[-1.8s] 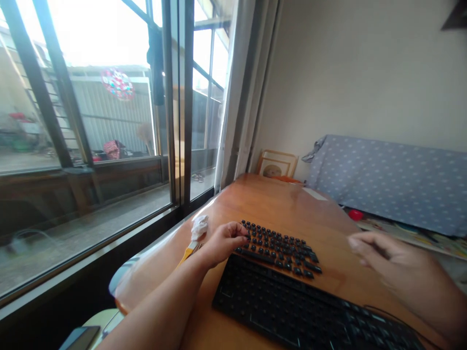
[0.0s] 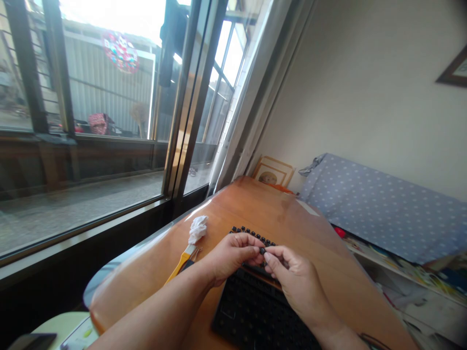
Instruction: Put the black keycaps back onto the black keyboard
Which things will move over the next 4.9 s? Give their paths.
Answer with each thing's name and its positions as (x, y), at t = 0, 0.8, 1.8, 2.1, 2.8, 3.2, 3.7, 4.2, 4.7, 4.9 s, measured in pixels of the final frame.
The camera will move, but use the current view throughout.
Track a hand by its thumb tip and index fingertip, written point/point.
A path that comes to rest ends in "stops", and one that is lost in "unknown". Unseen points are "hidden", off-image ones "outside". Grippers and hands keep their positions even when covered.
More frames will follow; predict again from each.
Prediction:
black keycap: (263, 251) (262, 253) (261, 254) (261, 256) (263, 257) (264, 259) (263, 257) (260, 258) (244, 264) (238, 267)
left hand: (267, 252)/(264, 250) (263, 255)/(265, 251) (263, 260)/(266, 254) (261, 260)/(266, 253) (259, 260)/(260, 253) (260, 261)/(262, 255) (262, 254)/(260, 255) (261, 259)/(258, 253) (238, 225)/(234, 229) (233, 223)/(229, 227)
right hand: (266, 253)/(261, 254) (267, 259)/(261, 248) (267, 259)/(263, 262) (267, 263)/(263, 259) (267, 263)/(263, 261) (267, 266)/(265, 264) (265, 262)/(262, 259) (264, 262)/(260, 263) (248, 265)/(246, 266) (241, 267)/(239, 268)

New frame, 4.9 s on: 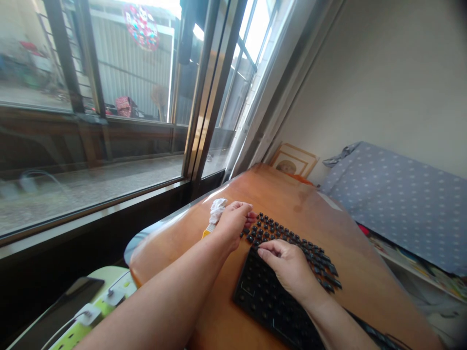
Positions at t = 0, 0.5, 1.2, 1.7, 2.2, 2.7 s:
right hand: (261, 249)/(258, 250) (257, 250)/(255, 252) (257, 251)/(257, 258) (257, 250)/(256, 259) (271, 262)/(256, 251) (269, 261)/(254, 252)

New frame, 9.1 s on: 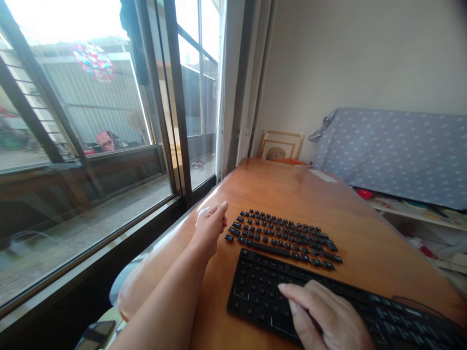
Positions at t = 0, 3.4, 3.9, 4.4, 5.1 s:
black keycap: hidden (256, 215) (260, 250) (260, 256) (261, 256)
left hand: (230, 203)/(224, 219) (219, 203)/(216, 217) stops
right hand: (302, 302)/(286, 289) (259, 214)/(259, 217) (263, 251)/(263, 256) (264, 258)/(263, 263) (264, 257)/(265, 264)

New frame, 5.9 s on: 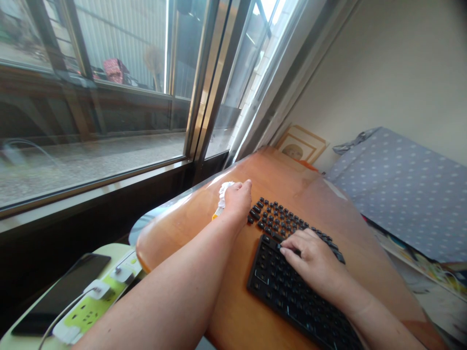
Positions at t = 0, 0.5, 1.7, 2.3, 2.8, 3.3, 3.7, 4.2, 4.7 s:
right hand: (284, 248)/(284, 256) (285, 247)/(284, 254) (283, 249)/(282, 254) (282, 247)/(281, 256) (292, 255)/(282, 251) (289, 254)/(280, 254) (292, 237)/(285, 239) (280, 202)/(281, 205) (274, 200)/(275, 199)

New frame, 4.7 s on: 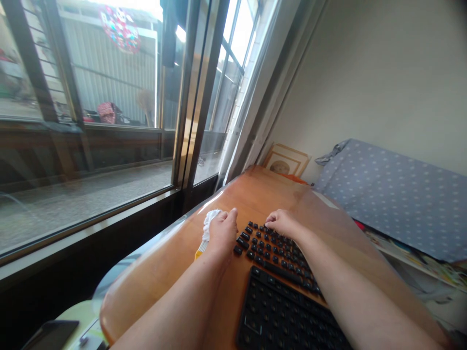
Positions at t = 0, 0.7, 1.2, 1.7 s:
black keycap: (266, 227) (266, 227) (284, 249) (280, 283)
right hand: (265, 223)/(266, 221) (265, 221)/(268, 222) (287, 250)/(286, 254) (285, 285)/(284, 293)

